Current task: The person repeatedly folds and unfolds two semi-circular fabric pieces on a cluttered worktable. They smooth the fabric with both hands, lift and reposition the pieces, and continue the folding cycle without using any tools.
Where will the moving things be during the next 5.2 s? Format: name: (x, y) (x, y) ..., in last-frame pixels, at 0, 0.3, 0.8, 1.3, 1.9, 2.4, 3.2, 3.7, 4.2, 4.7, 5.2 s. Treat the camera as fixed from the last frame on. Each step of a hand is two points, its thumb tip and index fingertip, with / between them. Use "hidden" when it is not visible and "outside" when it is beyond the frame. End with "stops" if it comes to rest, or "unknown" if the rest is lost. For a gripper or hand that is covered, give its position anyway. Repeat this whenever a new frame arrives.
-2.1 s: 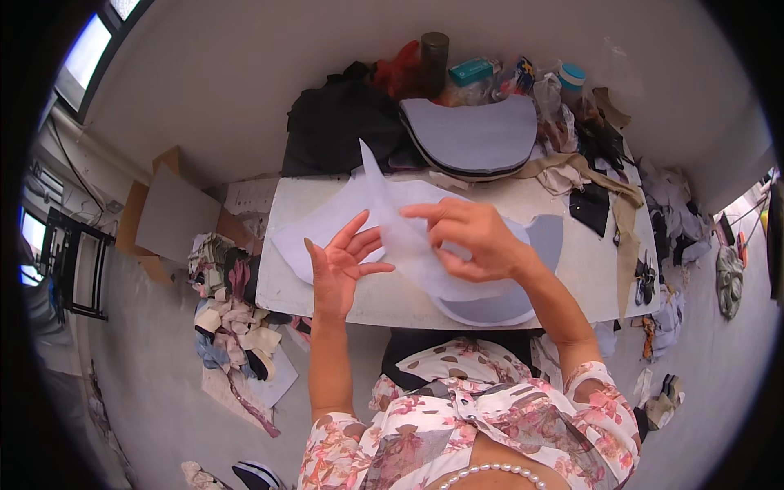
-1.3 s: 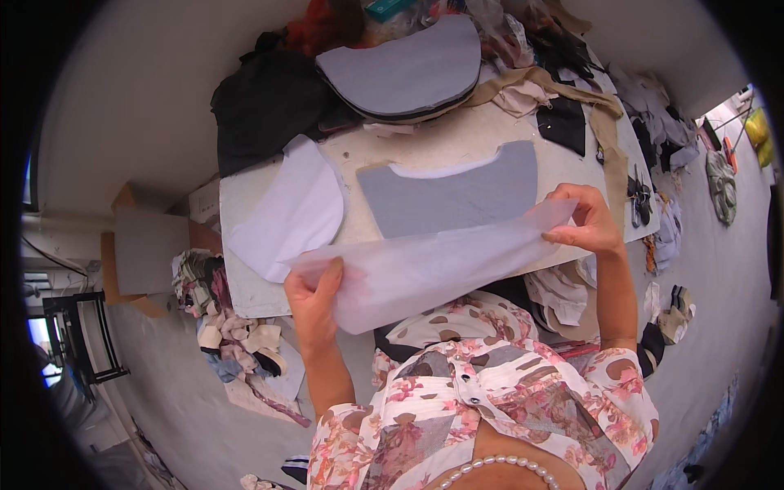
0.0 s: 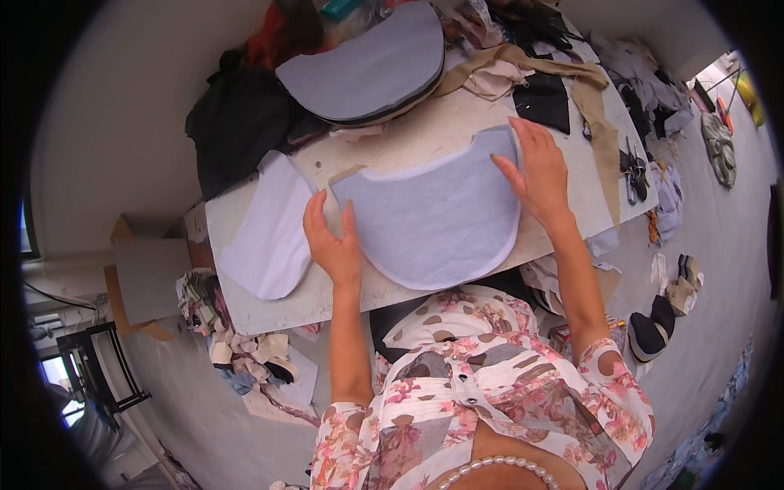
grey curved fabric piece: (365, 76) (365, 76) (365, 76) (354, 91) (358, 130) (418, 200) (435, 225) (435, 224) (433, 227) (421, 230) (322, 271)
left hand: (358, 206)/(334, 193) (398, 214)/(372, 182) (337, 205)/(323, 186) (306, 131)/(324, 126) (272, 154)/(267, 138) (281, 193)/(289, 177) (352, 192)/(346, 211) (354, 194)/(342, 208) (390, 213)/(362, 178) (379, 219)/(352, 187) (232, 298)/(234, 285)
right hand: (493, 161)/(507, 129) (463, 194)/(463, 150) (358, 98)/(364, 88) (373, 138)/(372, 133) (450, 71)/(445, 60) (537, 108)/(519, 100) (499, 148)/(506, 146) (493, 149)/(512, 148) (459, 193)/(463, 142) (456, 184)/(456, 147) (281, 265)/(277, 254)

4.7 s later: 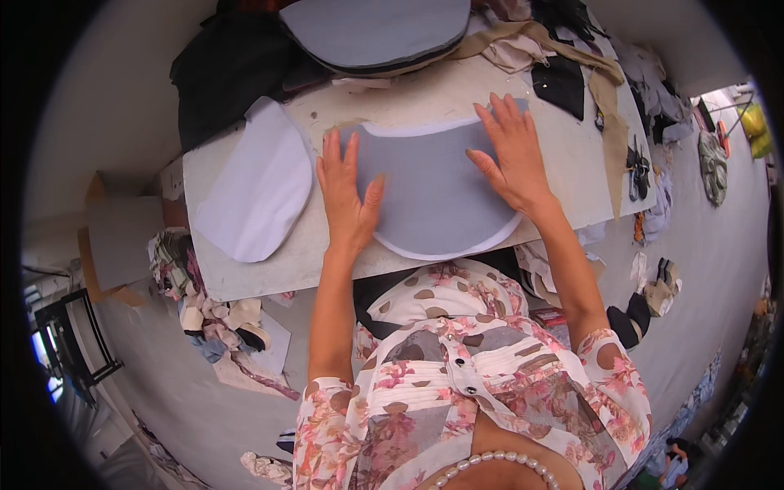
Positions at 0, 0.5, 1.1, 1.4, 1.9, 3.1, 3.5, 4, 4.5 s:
grey curved fabric piece: (437, 194) (343, 230) (343, 230) (343, 230) (343, 230) hidden hidden hidden hidden
white translucent fabric piece: (260, 186) (251, 180) (250, 192) (279, 88) (312, 250) (442, 192) (442, 192) (448, 193) (442, 191)
left hand: (381, 178)/(354, 140) (207, 259)/(210, 244) (242, 225)/(220, 219) (248, 224)/(232, 214) (288, 235)/(274, 221) (348, 147)/(339, 157) (348, 145)/(338, 155) (403, 176)/(383, 137) (378, 158)/(357, 127)
right hand: (468, 151)/(473, 113) (262, 223)/(259, 210) (273, 130)/(272, 139) (320, 92)/(309, 96) (329, 243)/(307, 228) (523, 134)/(528, 142) (517, 130)/(527, 135) (475, 162)/(484, 116) (394, 59)/(400, 46)

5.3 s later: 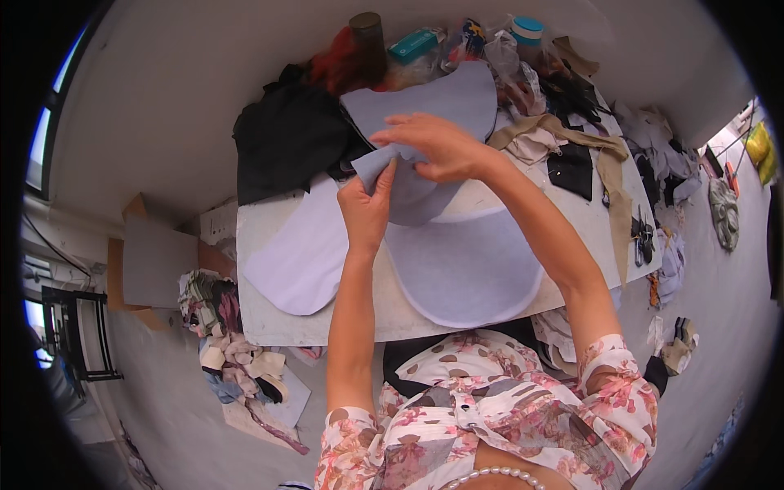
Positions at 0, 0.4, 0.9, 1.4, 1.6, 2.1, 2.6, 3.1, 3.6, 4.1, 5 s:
grey curved fabric piece: (416, 184) (422, 171) (464, 244) (466, 266) (465, 269) (463, 270) (460, 270) (465, 270) (468, 253) stops
white translucent fabric piece: (301, 255) (301, 255) (301, 255) (301, 255) (301, 255) (301, 255) (301, 255) (301, 255) (301, 255) (294, 267) (407, 271)
left hand: (386, 168)/(384, 161) (335, 177)/(333, 170) (333, 223)/(344, 208) (363, 233)/(374, 234) (387, 230)/(387, 243) (390, 227)/(379, 240) (405, 240)/(392, 215) (444, 263)/(426, 222) (262, 313)/(259, 299) (283, 285)/(265, 276) (324, 284)/(377, 261)
right hand: (419, 164)/(386, 145) (510, 136)/(505, 124) (579, 180)/(562, 171) (557, 212)/(542, 211) (539, 210)/(534, 209) (527, 208)/(540, 210) (488, 252)/(495, 208) (491, 252)/(495, 213) (308, 286)/(308, 275) (315, 262)/(318, 262) (425, 293)/(421, 286)

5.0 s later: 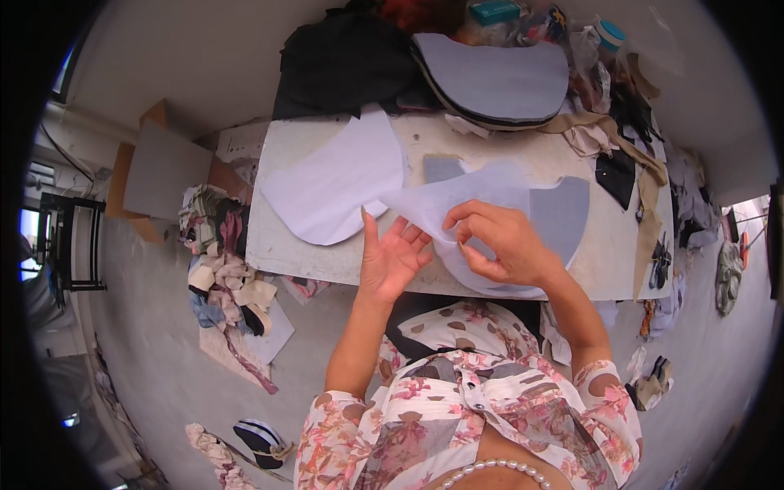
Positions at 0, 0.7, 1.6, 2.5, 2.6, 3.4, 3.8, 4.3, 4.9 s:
white translucent fabric piece: (472, 214) (457, 255) (505, 265) (500, 238) stops
grey curved fabric piece: (495, 81) (495, 81) (495, 81) (495, 81) (495, 81) (495, 81) (494, 74) (484, 134) (537, 137)
left hand: (355, 213)/(414, 205) (400, 252)/(392, 242) (413, 208)/(407, 210) (428, 177)/(416, 179) (427, 176)/(415, 176) (468, 209)/(452, 170) (427, 147)/(428, 138) (447, 102)/(444, 95) (402, 105)/(408, 100)
right hand: (468, 247)/(469, 238) (439, 262)/(424, 215) (595, 238)/(592, 236) (568, 207)/(579, 212) (569, 207)/(581, 210) (538, 170)/(552, 150) (477, 93)/(480, 92) (482, 117)/(468, 96) (617, 133)/(608, 125)

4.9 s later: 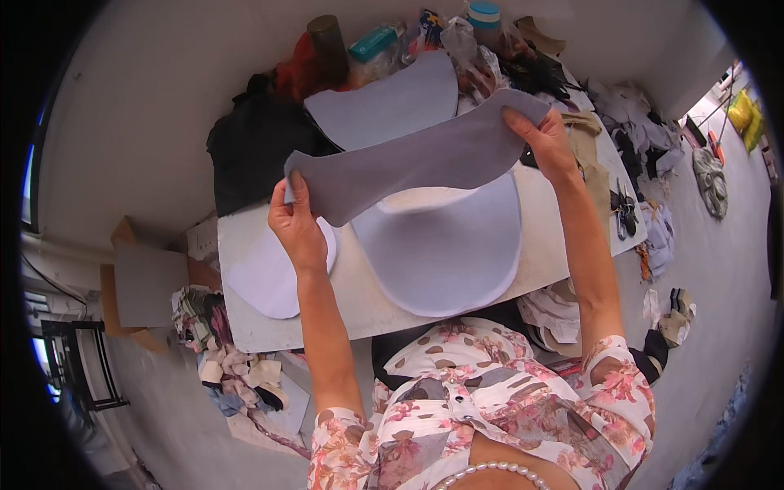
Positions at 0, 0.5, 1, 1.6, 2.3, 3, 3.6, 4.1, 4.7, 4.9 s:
grey curved fabric piece: (410, 165) (443, 257) (443, 254) (425, 256) stops
white translucent fabric piece: (270, 272) (270, 272) (270, 272) (270, 272) (270, 272) (281, 257) (272, 266) (275, 266) (359, 231) (375, 252)
left hand: (296, 183)/(303, 174) (330, 244)/(339, 231) (365, 225)/(357, 241) (370, 231)/(347, 217) (384, 258)/(364, 233) (249, 304)/(246, 296) (268, 292)/(260, 288) (261, 292)/(270, 302) (378, 319)/(415, 311) (402, 344)/(447, 269)
right hand: (504, 115)/(496, 111) (551, 179)/(535, 181) (505, 189)/(510, 191) (499, 191)/(512, 164) (415, 216)/(414, 200) (292, 280)/(294, 279) (293, 249)/(295, 251) (299, 220)/(299, 227) (391, 210)/(387, 207) (399, 238)/(395, 233)

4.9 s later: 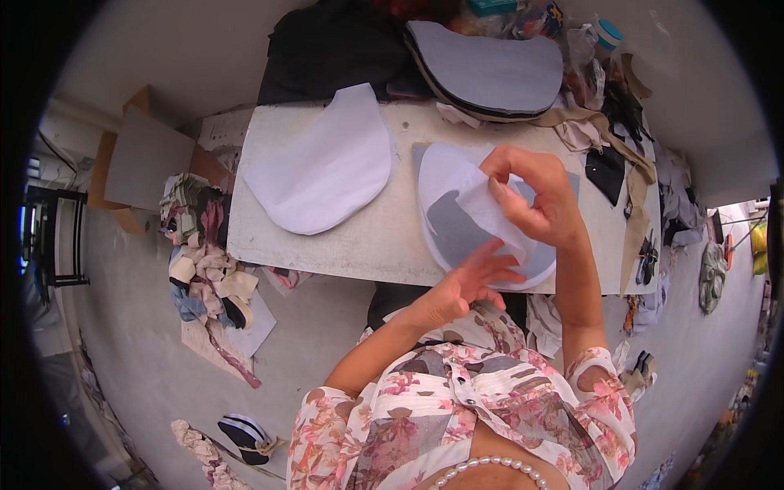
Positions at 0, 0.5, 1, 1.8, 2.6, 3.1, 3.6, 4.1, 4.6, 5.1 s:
white translucent fabric piece: (472, 196) (431, 233) (424, 276) (489, 233) (483, 233) (489, 231) stops
grey curved fabric piece: (488, 72) (488, 72) (488, 72) (488, 72) (488, 72) (488, 72) (488, 67) (459, 127) (486, 112) (520, 206)
left hand: (455, 304)/(504, 243) (394, 229)/(389, 211) (375, 273)/(375, 261) (418, 180)/(408, 183) (423, 181)/(407, 163) unknown
right hand: (497, 192)/(495, 186) (436, 292)/(424, 266) (539, 259)/(541, 251) (566, 197)/(568, 204) (560, 201)/(581, 179) (521, 226)/(536, 187) (468, 83)/(471, 79) (478, 123)/(467, 103) (574, 114)/(573, 104) (630, 185)/(616, 168)

